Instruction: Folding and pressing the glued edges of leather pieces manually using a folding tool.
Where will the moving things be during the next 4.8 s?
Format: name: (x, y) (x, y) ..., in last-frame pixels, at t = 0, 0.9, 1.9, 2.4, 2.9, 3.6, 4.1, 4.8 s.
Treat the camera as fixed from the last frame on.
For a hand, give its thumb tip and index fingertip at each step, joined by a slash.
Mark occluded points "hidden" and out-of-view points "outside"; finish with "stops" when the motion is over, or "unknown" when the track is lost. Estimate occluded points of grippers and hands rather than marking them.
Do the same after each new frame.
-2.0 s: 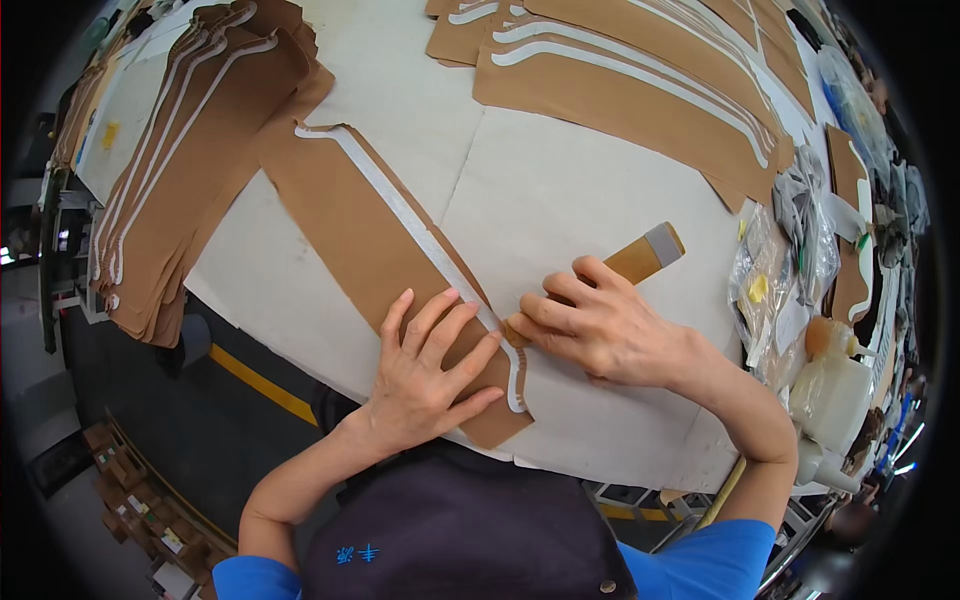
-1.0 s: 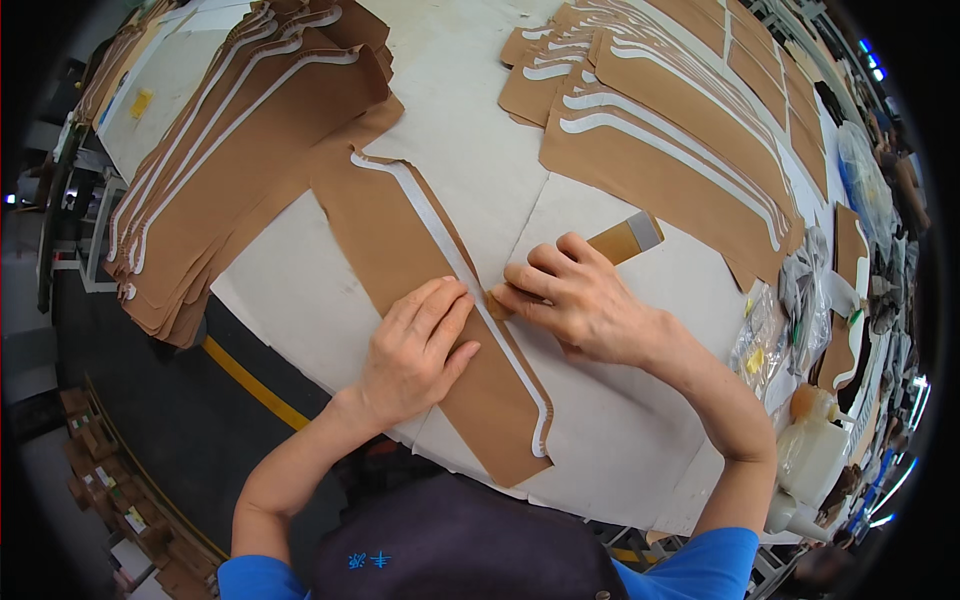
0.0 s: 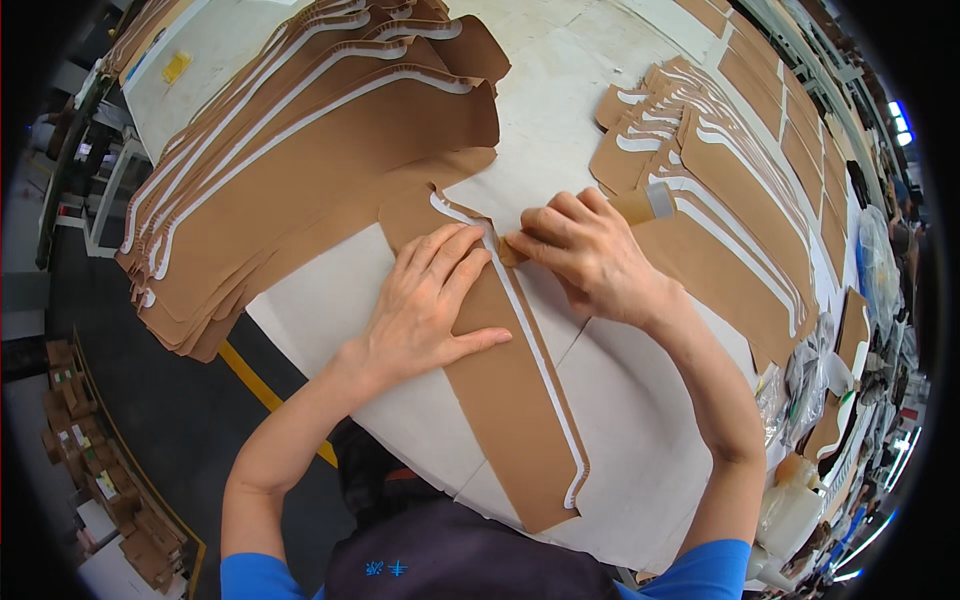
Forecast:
wooden folding tool with grey taped end: (600, 219) (585, 268) (584, 270) (705, 431) (701, 428) (718, 448) stops
brown leather piece with white tape: (487, 352) (488, 409) (487, 409) (500, 424) (511, 426) (283, 174) (296, 165) (296, 165)
left hand: (499, 331)/(483, 256) (492, 397)/(478, 344) (487, 381)/(478, 331) (473, 317)/(480, 290) (478, 363)/(476, 327) (222, 158)/(216, 121) (649, 167)/(657, 149) (673, 166)/(673, 136)
right hand: (559, 270)/(518, 244) (550, 326)/(506, 301) (547, 297)/(519, 262) (695, 425)/(706, 401) (696, 416)/(710, 393) (704, 294)/(713, 284) (678, 184)/(681, 182) (856, 262)/(854, 244)

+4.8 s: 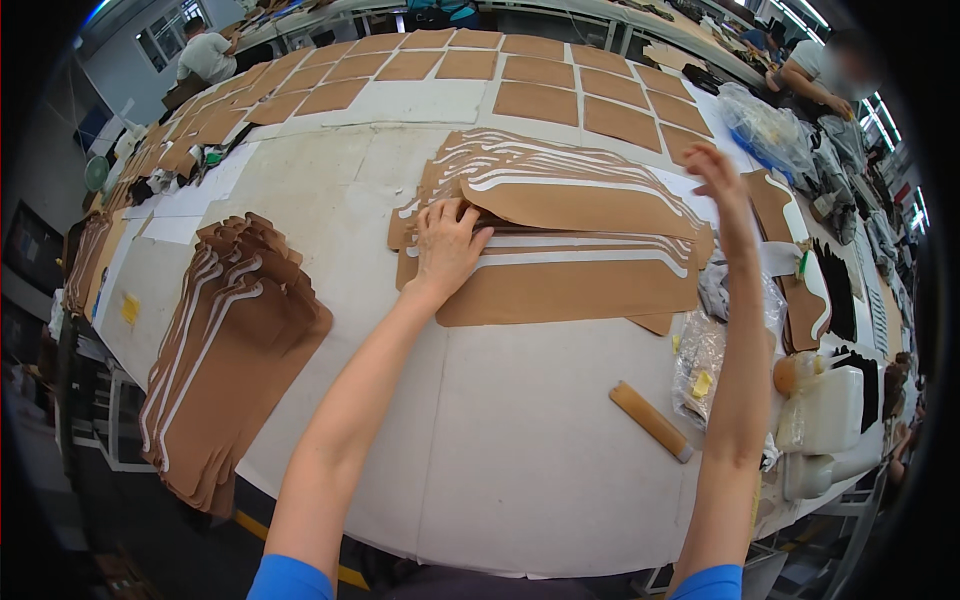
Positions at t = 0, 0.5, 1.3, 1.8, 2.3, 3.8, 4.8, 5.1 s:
brown leather piece with white tape: (578, 204) (729, 168) (489, 484) (410, 443) (408, 459) (413, 464) (417, 463) (467, 478)
left hand: (486, 232)/(474, 209) (533, 234)/(525, 205) (418, 471)/(443, 445) (334, 425)/(339, 403) (500, 438)/(501, 429) (499, 451)/(512, 444) (392, 457)/(389, 426) (364, 468)/(350, 430)
right hand: (693, 163)/(690, 148) (761, 167)/(756, 176) (377, 531)/(361, 505) (547, 432)/(544, 416) (542, 446)/(537, 439) (544, 470)/(529, 461) (565, 468)/(548, 450) (644, 476)/(629, 463)

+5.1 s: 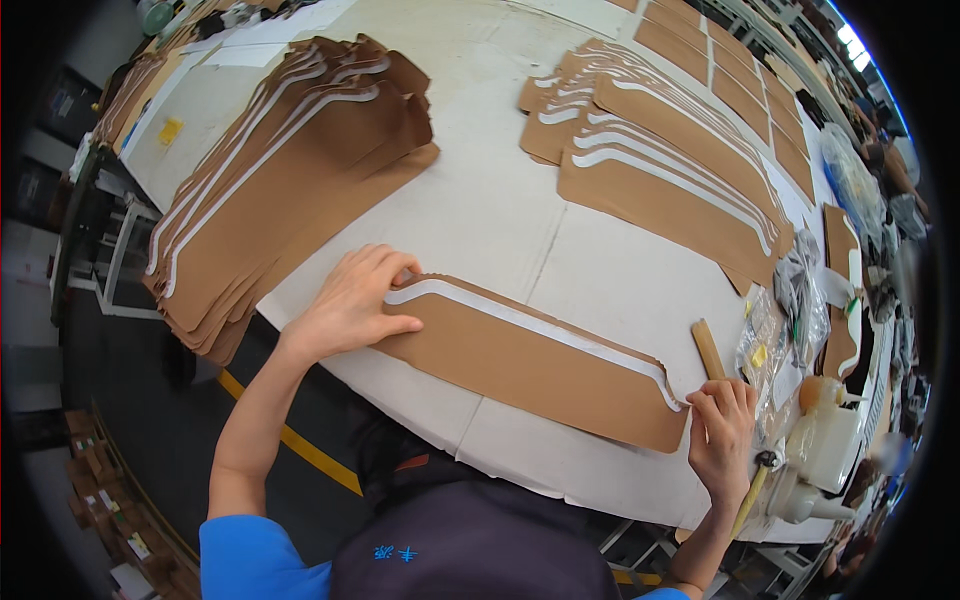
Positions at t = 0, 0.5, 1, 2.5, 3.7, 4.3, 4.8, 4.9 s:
wooden folding tool with grey taped end: (713, 363) (713, 363) (713, 363) (713, 363) (708, 357) (659, 416) stops
brown leather piece with white tape: (533, 364) (495, 351) (491, 354) (490, 345) (497, 325) (489, 338) stops
left hand: (411, 330)/(409, 280) (407, 294)/(402, 278) (408, 331)/(400, 294) (390, 319)/(397, 285) (390, 214)/(392, 199) (564, 413)/(581, 394) (558, 423)/(583, 396) (556, 426)/(581, 399)
right hand: (695, 414)/(690, 394) (430, 293)/(417, 276) (429, 283)/(421, 279) (457, 285)/(430, 279) (695, 366)/(706, 341) (618, 423)/(619, 389) (616, 432)/(610, 397) (615, 437)/(609, 403)

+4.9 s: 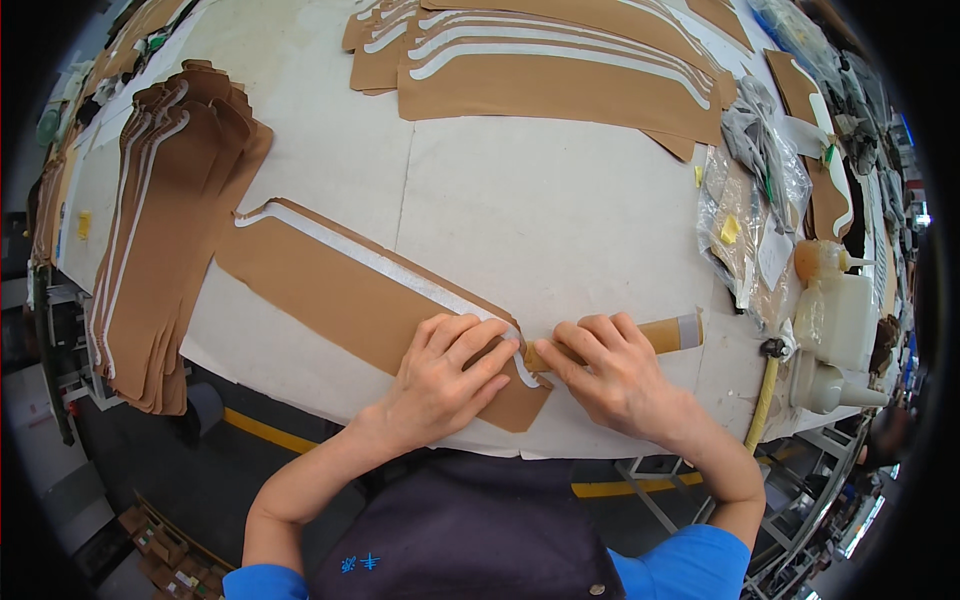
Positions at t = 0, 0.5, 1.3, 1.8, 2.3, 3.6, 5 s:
wooden folding tool with grey taped end: (618, 340) (616, 320) (604, 282) (587, 257) (591, 259) (474, 200) (284, 167)
brown leather piece with white tape: (378, 304) (378, 308) (377, 311) (379, 312) (377, 313) (366, 316) (349, 309)
left hand: (498, 379)/(513, 342) (499, 384)/(513, 344) (499, 385)/(504, 340) (498, 385)/(495, 337) (499, 384)/(495, 338) (445, 345)/(416, 297) (355, 293)/(317, 248)
right hand: (572, 375)/(547, 339) (565, 363)/(543, 332) (560, 343)/(532, 320) (558, 333)/(525, 316) (560, 336)/(529, 320) (506, 287)/(444, 279) (394, 219)/(336, 226)

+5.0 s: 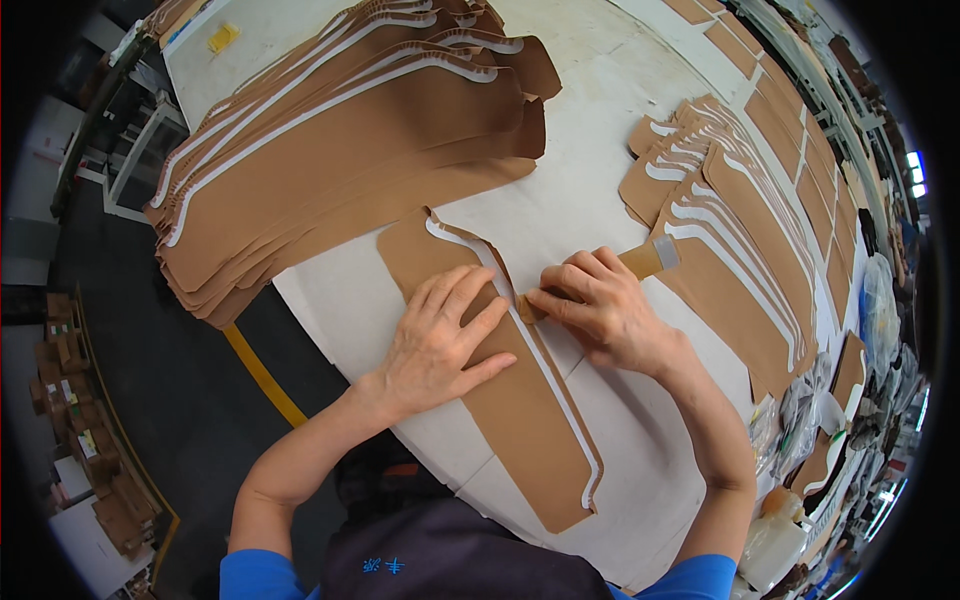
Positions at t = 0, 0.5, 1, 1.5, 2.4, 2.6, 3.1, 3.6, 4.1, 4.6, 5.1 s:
wooden folding tool with grey taped end: (605, 276) (581, 227) (574, 262) (548, 219) (655, 380) (665, 435) (659, 440) (678, 469) (680, 475) (682, 473) (690, 448)
brown leather piece with white tape: (495, 372) (493, 366) (488, 398) (483, 395) (491, 408) (492, 413) (499, 420) (502, 421) (497, 417) (499, 415) (337, 157)
left hand: (504, 359)/(504, 303) (499, 339)/(485, 277) (495, 388)/(483, 330) (496, 391)/(484, 334) (469, 342)/(463, 277) (468, 332)/(461, 272) (464, 327)/(466, 280) (458, 298)/(468, 268) (444, 299)/(459, 280) (500, 377)/(521, 346) (276, 203)/(265, 195)
right hand: (574, 325)/(537, 301) (551, 277)/(513, 256) (546, 315)/(508, 296) (533, 294)/(499, 287) (623, 381)/(624, 349) (634, 427)/(642, 399) (629, 424)/(641, 396) (655, 450)/(669, 427) (667, 449)/(683, 427) (668, 447)/(683, 426) (656, 391)/(681, 359)

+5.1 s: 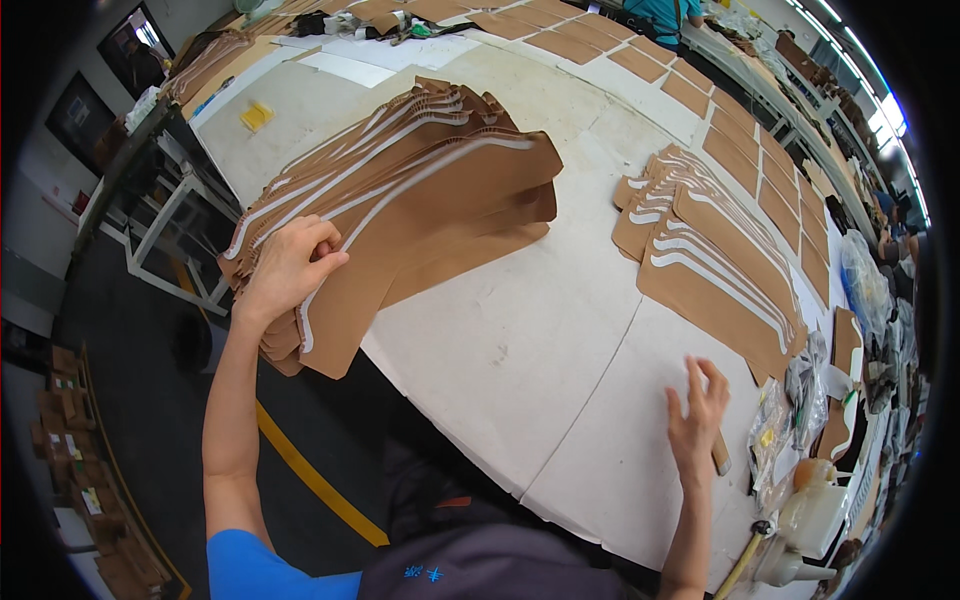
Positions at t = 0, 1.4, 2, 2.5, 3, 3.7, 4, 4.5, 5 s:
brown leather piece with white tape: (405, 225) (415, 232) (416, 227) (416, 211) (368, 184) (362, 162) (359, 162) (384, 165) (384, 165)
stack of brown leather pieces with folded edges: (382, 198) (369, 201) (355, 191) (358, 177) (333, 153) (344, 147) (346, 152) (391, 152) (391, 152)
left hand: (352, 260)/(341, 254) (289, 167)/(285, 181) (248, 163)/(294, 169) (252, 200)/(284, 188) (217, 167)/(247, 156) (363, 216)/(367, 185) (322, 246)/(336, 215) (326, 268)/(331, 254) (658, 212)/(663, 201)
right hand: (676, 395)/(691, 362) (434, 271)/(443, 220) (393, 247)/(417, 205) (351, 230)/(384, 183) (306, 174)/(334, 133) (511, 241)/(507, 225) (701, 425)/(702, 408) (697, 461)/(714, 437) (722, 421)/(731, 407)

